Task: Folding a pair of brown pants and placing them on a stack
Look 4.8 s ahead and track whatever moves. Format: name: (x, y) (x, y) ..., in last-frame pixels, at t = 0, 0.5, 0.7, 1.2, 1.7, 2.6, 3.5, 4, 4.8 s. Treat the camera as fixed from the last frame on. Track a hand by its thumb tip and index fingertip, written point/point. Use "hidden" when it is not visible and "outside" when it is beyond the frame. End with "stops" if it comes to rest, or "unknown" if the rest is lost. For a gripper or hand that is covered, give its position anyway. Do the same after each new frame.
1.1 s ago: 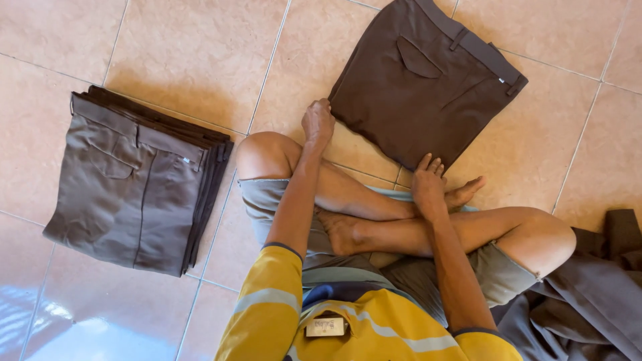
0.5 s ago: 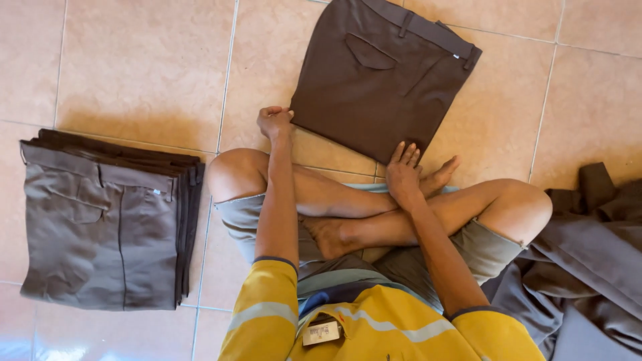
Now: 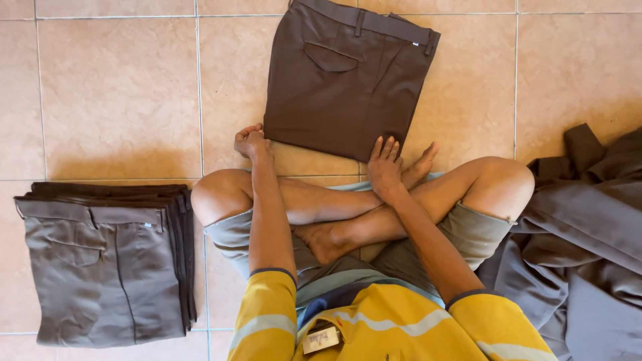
folded brown pants: (347, 80) (337, 83) (335, 85) (332, 85) (322, 84) (324, 95) (330, 101) (329, 100) (342, 105)
left hand: (257, 135)/(250, 129) (262, 131)/(236, 133) (277, 126)/(246, 118) (359, 157)/(335, 123) (315, 135)/(290, 117) (319, 132)/(283, 110) (320, 130)/(282, 110) (296, 125)/(254, 116) (288, 127)/(276, 130)
right hand: (377, 165)/(382, 139) (358, 181)/(360, 152) (346, 174)/(349, 159) (384, 141)/(380, 137) (393, 116)/(413, 110) (365, 129)/(385, 109) (364, 125)/(385, 104) (373, 117)/(405, 108) (383, 117)/(395, 120)

